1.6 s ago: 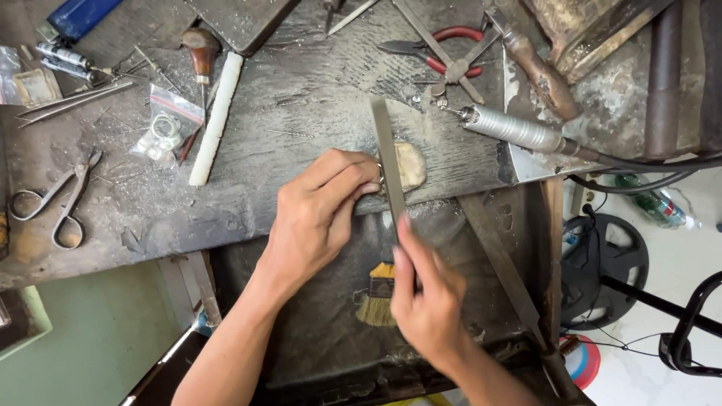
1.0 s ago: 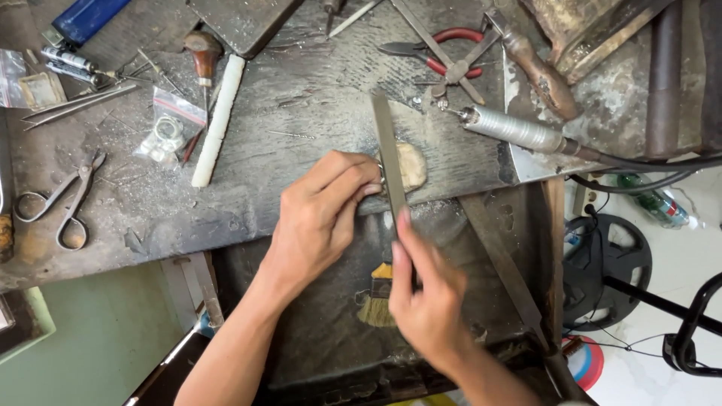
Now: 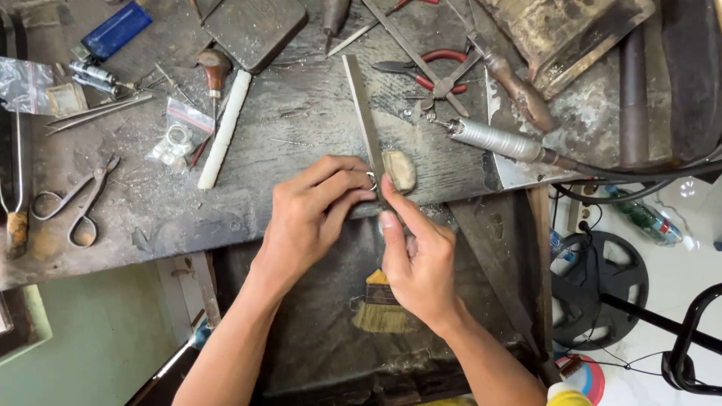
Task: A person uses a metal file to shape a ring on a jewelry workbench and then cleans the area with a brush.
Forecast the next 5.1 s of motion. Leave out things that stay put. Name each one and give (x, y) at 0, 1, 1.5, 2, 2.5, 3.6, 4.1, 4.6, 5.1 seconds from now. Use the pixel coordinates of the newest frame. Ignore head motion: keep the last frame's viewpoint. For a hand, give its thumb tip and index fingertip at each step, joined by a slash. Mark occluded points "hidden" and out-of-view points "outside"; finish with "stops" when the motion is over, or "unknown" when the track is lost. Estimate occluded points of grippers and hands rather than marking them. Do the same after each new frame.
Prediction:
flat metal file: (367, 126) (387, 203) (391, 232) (391, 227) (396, 195) (395, 175) (359, 119) (390, 221) (395, 220)
left hand: (369, 187)/(372, 193) (359, 180)/(369, 179) (361, 181)/(366, 178) (362, 182)/(367, 179) (364, 183)/(365, 183) stops
right hand: (393, 219)/(384, 190) (391, 271)/(397, 246) (395, 299)/(401, 275) (394, 295)/(401, 268) (398, 273)/(406, 245) (392, 255)/(401, 228) (384, 208)/(379, 174) (395, 289)/(401, 263) (399, 291)/(406, 263)

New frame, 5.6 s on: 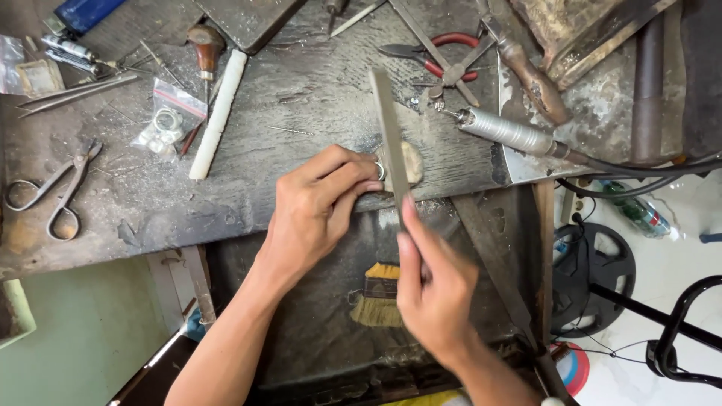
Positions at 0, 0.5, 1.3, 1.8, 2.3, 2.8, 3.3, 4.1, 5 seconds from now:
flat metal file: (393, 149) (372, 115) (403, 231) (406, 195) (405, 153) (373, 121) (378, 113) (405, 233) (437, 222)
left hand: (373, 177)/(377, 178) (373, 175)/(379, 177) (366, 174)/(373, 180) (373, 177)/(376, 176) (372, 176)/(375, 177) (369, 176)/(378, 177) (367, 176)/(378, 177) (368, 176)/(377, 177) (365, 184)/(364, 161)
right hand: (399, 241)/(407, 210) (392, 210)/(396, 174) (407, 302)/(414, 273) (402, 274)/(412, 248) (398, 243)/(409, 214) (393, 213)/(393, 174) (389, 210)/(392, 174) (403, 303)/(411, 278) (444, 293)/(451, 263)

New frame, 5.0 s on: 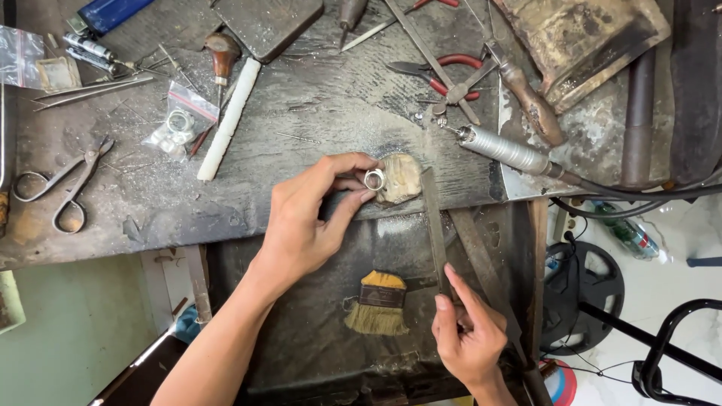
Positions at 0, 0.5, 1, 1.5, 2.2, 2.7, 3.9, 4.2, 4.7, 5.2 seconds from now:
flat metal file: (435, 231) (430, 224) (431, 219) (426, 226) (403, 245) (393, 204) (398, 221) (393, 154) (376, 125) (384, 127)
left hand: (370, 190)/(370, 168) (369, 191)/(374, 164) (377, 193)/(379, 166) (388, 193)/(380, 185) (378, 190)/(380, 192) (368, 183)/(377, 182) (371, 180)/(379, 182) stops
right hand: (440, 301)/(447, 272) (434, 293)/(440, 265) (434, 289)/(441, 259) (431, 302)/(442, 267) (411, 317)/(412, 289) (394, 276)/(397, 251) (401, 291)/(406, 263) (400, 242)/(407, 208) (390, 217)/(391, 182) (390, 219)/(397, 185)

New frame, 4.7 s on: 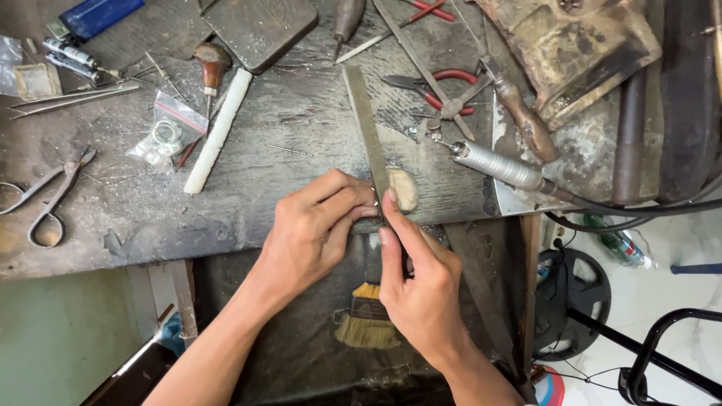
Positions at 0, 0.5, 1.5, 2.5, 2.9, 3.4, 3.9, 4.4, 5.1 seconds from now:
flat metal file: (371, 140) (379, 141) (391, 220) (405, 233) (382, 170) (392, 229) (394, 248) (399, 253) (389, 214)
right hand: (384, 233)/(386, 197) (384, 234)/(392, 200) (390, 291)/(398, 268) (406, 311)/(414, 284) (386, 256)/(393, 227) (394, 301)/(400, 276) (400, 316)/(406, 291) (403, 325)/(410, 298) (394, 289)/(400, 263)

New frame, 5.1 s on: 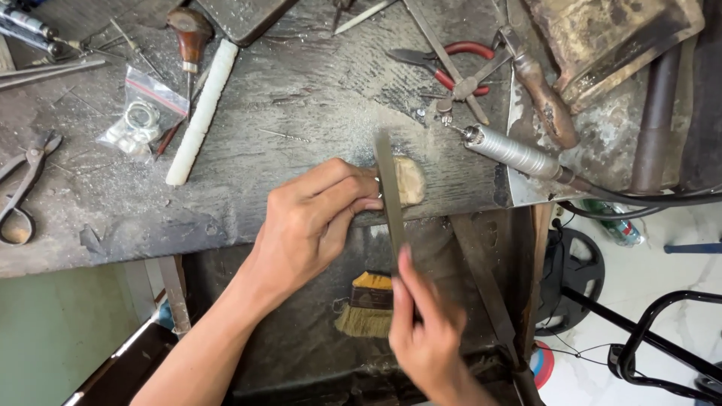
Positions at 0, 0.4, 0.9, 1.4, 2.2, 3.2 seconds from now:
flat metal file: (391, 205) (402, 244) (407, 207) (409, 179) (443, 205) (440, 246)
silver ring: (378, 187) (377, 187) (377, 189) (378, 192) (371, 206) (425, 217)
left hand: (371, 192)/(377, 198) (372, 194)/(376, 200) (371, 194)/(375, 202) (373, 198)/(379, 206) (387, 216)/(372, 199) (426, 219)/(421, 223)
right hand: (396, 285)/(403, 259) (407, 320)/(415, 292) (411, 293)/(418, 262) (406, 272)/(417, 242) (439, 300)/(456, 258) (451, 327)/(455, 295)

